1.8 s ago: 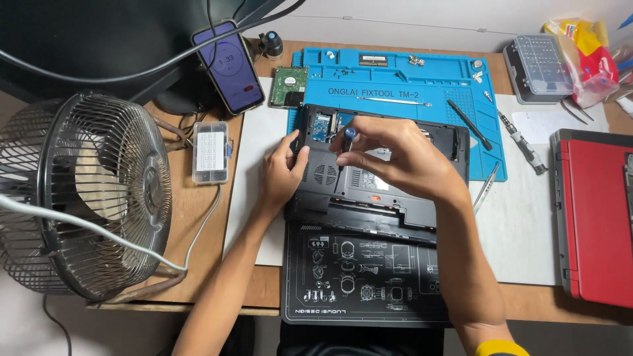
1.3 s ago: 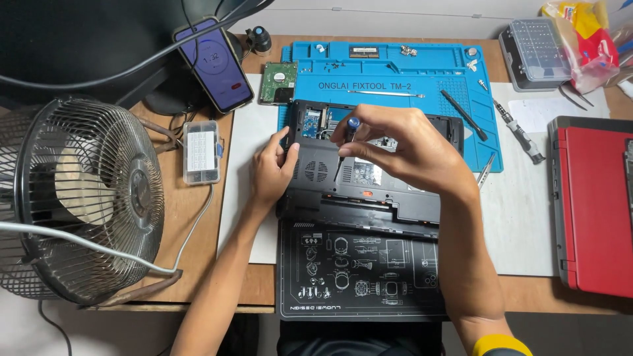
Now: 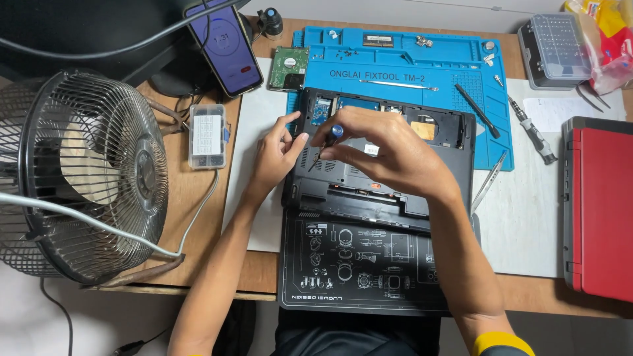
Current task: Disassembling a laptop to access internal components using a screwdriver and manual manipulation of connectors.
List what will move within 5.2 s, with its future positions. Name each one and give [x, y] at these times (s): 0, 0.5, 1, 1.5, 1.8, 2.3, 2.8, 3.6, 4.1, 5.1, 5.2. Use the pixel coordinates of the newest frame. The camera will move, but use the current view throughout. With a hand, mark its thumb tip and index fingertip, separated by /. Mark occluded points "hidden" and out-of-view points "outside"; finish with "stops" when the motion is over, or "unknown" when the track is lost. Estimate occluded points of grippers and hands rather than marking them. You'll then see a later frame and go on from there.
precision screwdriver with blue cap: [327, 144] [383, 129] [378, 141] [362, 154] [361, 160] [356, 168] [360, 162] [364, 164] [371, 168] [360, 154] [365, 156]
left hand: [302, 135]/[299, 115] [304, 136]/[300, 115] [303, 136]/[301, 115] [304, 136]/[300, 115] [304, 136]/[301, 115] [300, 135]/[298, 117] [348, 177]/[367, 168] [357, 172]/[371, 177] [355, 175]/[365, 177] [367, 185]/[372, 164] [361, 176]/[370, 168]
right hand: [320, 157]/[314, 146] [378, 139]/[374, 129] [376, 153]/[369, 140] [360, 162]/[351, 153] [356, 176]/[353, 162] [355, 184]/[348, 165] [358, 174]/[352, 159] [365, 172]/[360, 170] [369, 188]/[361, 168] [353, 168]/[347, 155] [358, 174]/[354, 156]

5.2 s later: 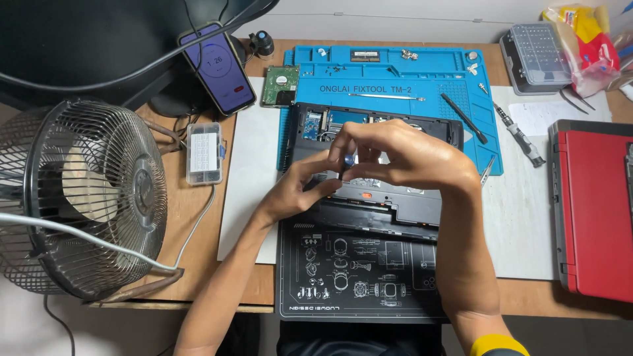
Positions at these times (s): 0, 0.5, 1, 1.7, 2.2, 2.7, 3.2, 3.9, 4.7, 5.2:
precision screwdriver with blue cap: [346, 166] [342, 174] [343, 174] [341, 176] [342, 181] [343, 174] [342, 172] [343, 173] [336, 172] [334, 174]
left hand: [347, 185]/[355, 177] [347, 192]/[348, 187] [342, 185]/[348, 184] [347, 188]/[355, 185] [347, 190]/[341, 189] [340, 186]/[338, 187] [342, 186]/[341, 187] [340, 187]/[340, 183] [338, 187]/[340, 179] [339, 187]/[335, 181]
right hand: [340, 183]/[336, 166] [342, 182]/[331, 172] [348, 184]/[326, 168] [349, 181]/[321, 161] [344, 193]/[325, 180] [352, 182]/[329, 168] [347, 180]/[319, 164] [338, 189]/[326, 167] [340, 186]/[328, 173] [337, 190]/[326, 179]

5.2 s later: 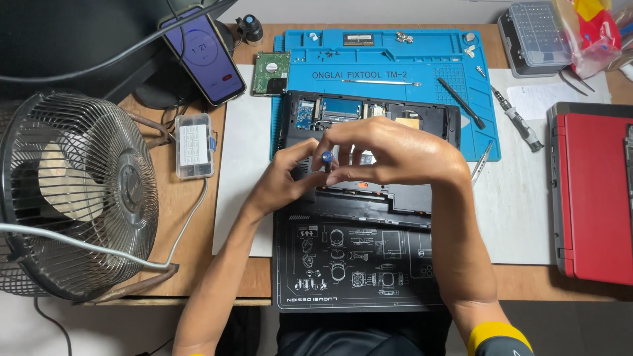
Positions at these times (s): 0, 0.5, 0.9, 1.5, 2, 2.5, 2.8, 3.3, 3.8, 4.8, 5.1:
precision screwdriver with blue cap: [327, 164] [328, 167] [333, 155] [363, 129] [448, 83] [432, 126] [411, 144] [412, 152] [414, 163] [405, 173] [411, 170]
left hand: [334, 177]/[329, 172] [334, 178]/[326, 172] [330, 186]/[329, 163] [333, 165]/[343, 160] [334, 66]/[329, 70] [349, 62]/[341, 56] [381, 151]/[402, 135] [395, 175]/[399, 167] [402, 177]/[403, 183] [396, 179]/[405, 184] [406, 186]/[407, 179]
right hand: [331, 181]/[320, 170] [327, 176]/[322, 171] [329, 165]/[322, 156] [365, 135]/[358, 122] [459, 79]/[456, 64] [438, 129]/[424, 120] [416, 149]/[400, 138] [411, 165]/[408, 158] [410, 171]/[424, 158] [416, 173]/[435, 168] [404, 175]/[435, 163]

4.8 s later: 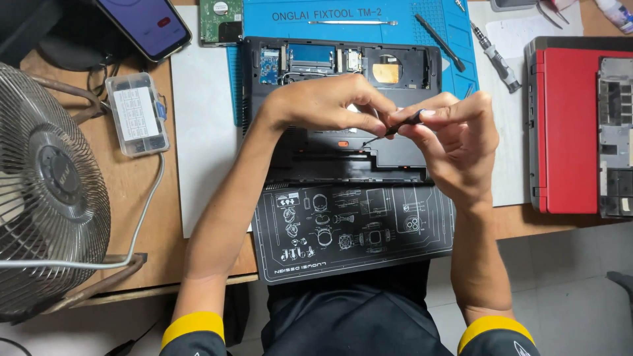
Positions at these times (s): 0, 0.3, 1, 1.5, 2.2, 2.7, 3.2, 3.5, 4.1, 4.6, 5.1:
left hand: [388, 134]/[396, 139] [396, 141]/[396, 134] [406, 138]/[415, 134] [399, 134]/[410, 135] [400, 132]/[406, 134] [400, 140]/[410, 141] [404, 143]/[406, 141] [405, 142]/[401, 137] [406, 143]/[409, 138] [403, 145]/[407, 142] [397, 140]/[402, 137]
right hand: [412, 125]/[435, 117] [398, 129]/[437, 111] [393, 129]/[424, 120] [404, 123]/[429, 118] [404, 123]/[428, 118] [399, 128]/[425, 122] [409, 127]/[432, 122] [401, 132]/[435, 123] [412, 125]/[438, 117] [407, 126]/[430, 121] [406, 128]/[432, 121]

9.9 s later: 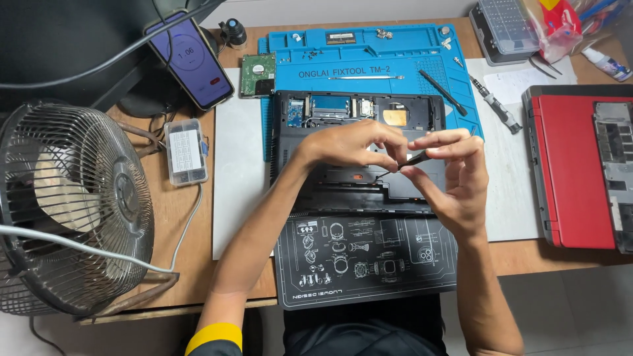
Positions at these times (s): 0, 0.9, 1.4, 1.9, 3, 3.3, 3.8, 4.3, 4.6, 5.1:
precision screwdriver with blue cap: [407, 163] [404, 160] [399, 161] [437, 145] [422, 117] [422, 117] [424, 118] [421, 118] [424, 118] [433, 117]
left hand: [401, 172]/[404, 171] [402, 180]/[401, 172] [397, 181]/[404, 161] [373, 177]/[380, 162] [359, 141]/[355, 142] [358, 137]/[354, 139] [359, 134]/[357, 144] [359, 135]/[356, 143] [359, 136]/[355, 139] [320, 62]/[311, 68]
right hand: [402, 169]/[433, 156] [403, 167]/[428, 153] [404, 162]/[423, 148] [457, 141]/[493, 132] [454, 109]/[447, 100] [452, 109]/[446, 103] [453, 110]/[448, 103] [448, 111]/[447, 103] [453, 110]/[452, 102] [458, 109]/[458, 103]

